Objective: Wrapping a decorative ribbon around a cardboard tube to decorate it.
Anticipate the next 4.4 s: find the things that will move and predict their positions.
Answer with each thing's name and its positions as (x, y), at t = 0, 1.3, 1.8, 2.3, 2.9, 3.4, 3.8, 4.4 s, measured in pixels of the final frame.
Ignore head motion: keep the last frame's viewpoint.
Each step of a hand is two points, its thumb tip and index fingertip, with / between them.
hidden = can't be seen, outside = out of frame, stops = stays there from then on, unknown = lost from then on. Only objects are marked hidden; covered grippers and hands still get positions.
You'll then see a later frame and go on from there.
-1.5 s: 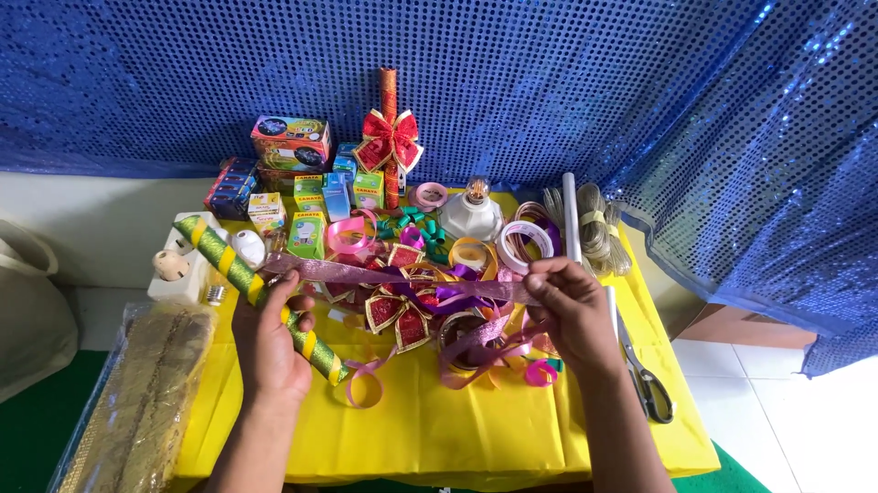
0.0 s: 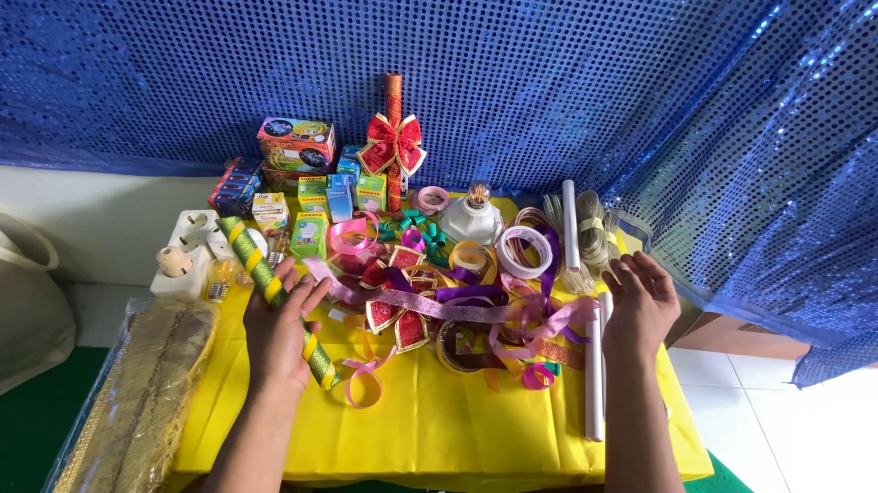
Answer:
green tube with yellow spiral ribbon: (279, 301) (392, 327) (396, 329) (408, 326) (317, 305) (266, 296) (259, 294) (257, 294)
pink glitter ribbon: (453, 311) (459, 309) (546, 292) (466, 310) (401, 294) (405, 277) (421, 261) (424, 274)
left hand: (308, 279)/(291, 261) (421, 331)/(425, 307) (423, 331)/(420, 311) (450, 346)/(446, 307) (352, 286)/(349, 274) (303, 274)/(288, 258) (292, 268)/(282, 255) (293, 270)/(277, 254)
right hand: (616, 265)/(637, 254) (566, 305)/(564, 300) (653, 260)/(653, 263) (465, 311)/(461, 300) (450, 312)/(449, 292) (500, 293)/(497, 279) (544, 270)/(541, 257) (569, 276)/(566, 276)

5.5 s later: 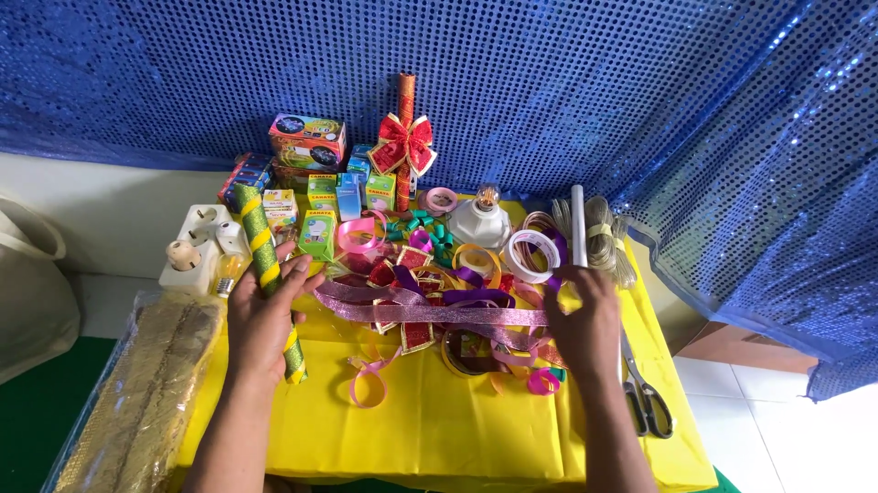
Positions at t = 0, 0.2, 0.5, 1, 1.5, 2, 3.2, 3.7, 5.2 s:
green tube with yellow spiral ribbon: (270, 281) (272, 281) (273, 281) (294, 286) (369, 312) (374, 291) (326, 282) (286, 264) (345, 289)
golden yellow satin ribbon: (476, 263) (476, 263) (476, 263) (476, 263) (476, 263) (460, 236) (434, 304) (418, 305) (442, 306)
left hand: (307, 263)/(295, 245) (310, 268)/(300, 250) (309, 263)/(286, 251) (327, 274)/(314, 260) (397, 305)/(393, 280) (405, 284)/(399, 250) (353, 302)/(349, 294) (320, 257)/(310, 246) (376, 299)/(368, 280)
right hand: (550, 290)/(554, 275) (465, 328)/(462, 314) (457, 334)/(458, 323) (447, 310)/(450, 292) (438, 307)/(442, 291) (483, 256)/(480, 229) (525, 302)/(523, 295) (485, 284)/(490, 275) (528, 294)/(516, 284)

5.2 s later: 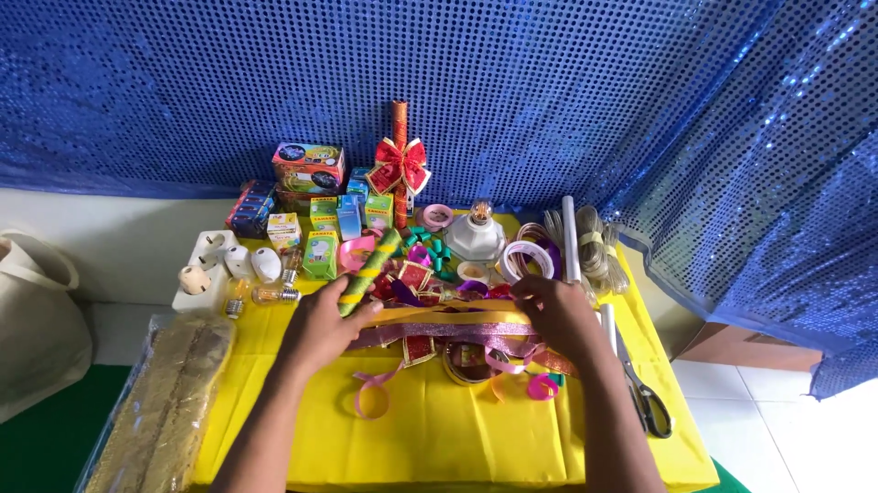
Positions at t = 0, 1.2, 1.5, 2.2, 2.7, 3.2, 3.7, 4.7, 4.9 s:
green tube with yellow spiral ribbon: (347, 304) (381, 312) (380, 314) (403, 312) (363, 299) (372, 294) (383, 292) (342, 311) (332, 314)
golden yellow satin ribbon: (439, 315) (484, 305) stops
purple satin ribbon: (469, 290) (472, 269) (513, 254) (454, 266) (484, 276) (483, 290) (483, 290) (483, 290) (482, 300)
left hand: (377, 312)/(369, 294) (414, 318)/(394, 302) (410, 320)/(398, 302) (435, 317)/(433, 290) (395, 293)/(384, 285) (354, 265)/(393, 256) (360, 268)/(399, 250) (325, 260)/(344, 252) (310, 256)/(336, 253)
right hand: (522, 301)/(511, 292) (516, 255)/(521, 228) (540, 249)/(566, 207) (482, 299)/(478, 234) (542, 252)/(548, 225) (414, 314)/(418, 315) (396, 338)/(387, 334) (367, 358)/(369, 349) (417, 337)/(416, 322)

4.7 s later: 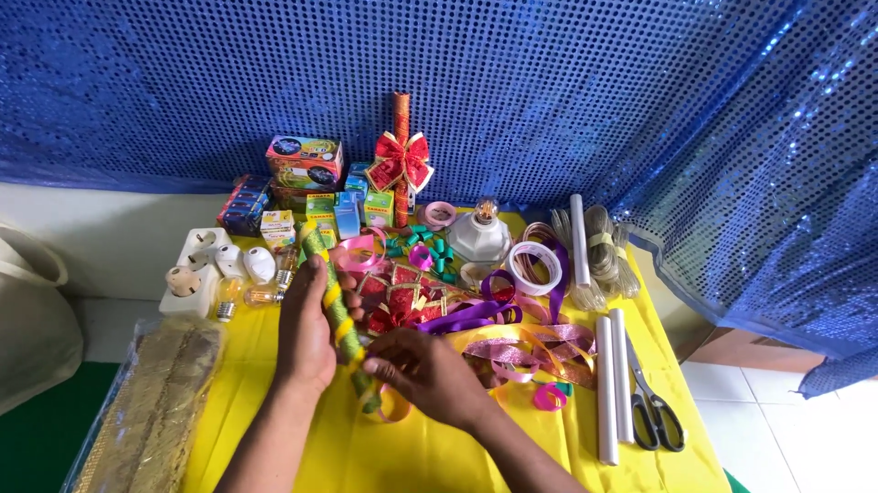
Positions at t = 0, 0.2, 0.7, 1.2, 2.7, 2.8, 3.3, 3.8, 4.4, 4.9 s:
green tube with yellow spiral ribbon: (339, 318) (329, 320) (350, 344) (338, 337) (341, 338) (348, 341) (340, 338) (349, 340) stops
purple satin ribbon: (469, 315) (489, 308) (485, 313) (479, 310) (461, 307) (464, 305) (454, 312) stops
left hand: (321, 264)/(342, 255) (305, 258)/(333, 255) (398, 294)/(392, 293) (378, 295)/(367, 307) (384, 297)/(367, 289) (396, 305)/(377, 298) (386, 298)/(368, 294) (393, 301)/(378, 294) (391, 308)/(379, 311) (397, 306)/(386, 308)
right hand: (365, 370)/(368, 359) (418, 344)/(417, 327) (424, 353)/(421, 340) (427, 353)/(422, 341) (530, 280)/(522, 269) (534, 285)/(527, 270) (534, 394)/(546, 364) (530, 333)/(522, 328) (527, 303)/(520, 294) (507, 295)/(504, 285)

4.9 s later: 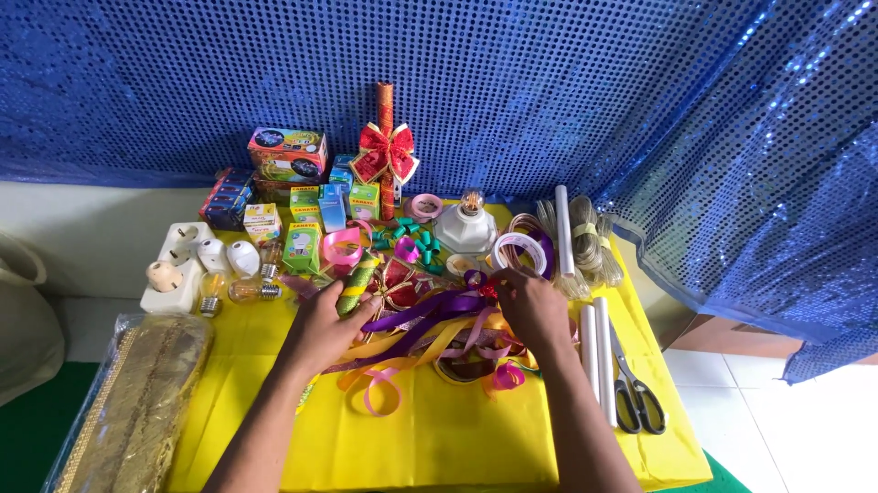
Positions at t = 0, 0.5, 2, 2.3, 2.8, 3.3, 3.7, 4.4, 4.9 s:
green tube with yellow spiral ribbon: (333, 333) (340, 333) (368, 361) (366, 356) stops
red tinsel tassel: (488, 290) (490, 289) (425, 294) (408, 293) (432, 306) (435, 284) stops
left hand: (381, 299)/(370, 302) (351, 264)/(376, 262) (412, 312)/(409, 301) (407, 318)/(403, 304) (413, 322)/(417, 298) (405, 314)/(412, 286) (406, 310)/(415, 278) (414, 319)/(412, 295) (414, 319)/(412, 285)
right hand: (492, 287)/(489, 278) (499, 279)/(493, 277) (428, 295)/(431, 279) (424, 310)/(412, 293) (434, 299)/(432, 277) (421, 304)/(435, 261) (430, 298)/(437, 267) (439, 292)/(446, 269) (439, 292)/(446, 270)

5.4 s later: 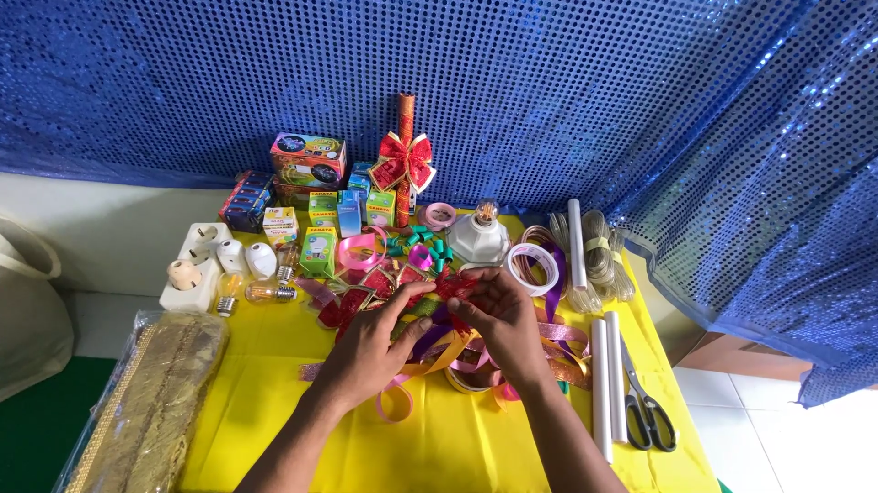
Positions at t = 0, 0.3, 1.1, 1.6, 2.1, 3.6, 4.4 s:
green tube with yellow spiral ribbon: (381, 353) (379, 350) (380, 358) (377, 378) stops
red tinsel tassel: (454, 288) (453, 287) (456, 286) (457, 297) (457, 300) (453, 303) (432, 277)
left hand: (429, 323)/(434, 288) (427, 320)/(433, 284) (421, 316)/(428, 292) (431, 335)/(446, 300) (426, 326)/(434, 296) (425, 324)/(443, 327) (403, 294)/(418, 308)
right hand: (453, 302)/(461, 282) (453, 304)/(462, 279) (460, 312)/(470, 271) (456, 322)/(460, 284) (450, 324)/(454, 291) (443, 331)/(452, 287) (439, 305)/(446, 280)

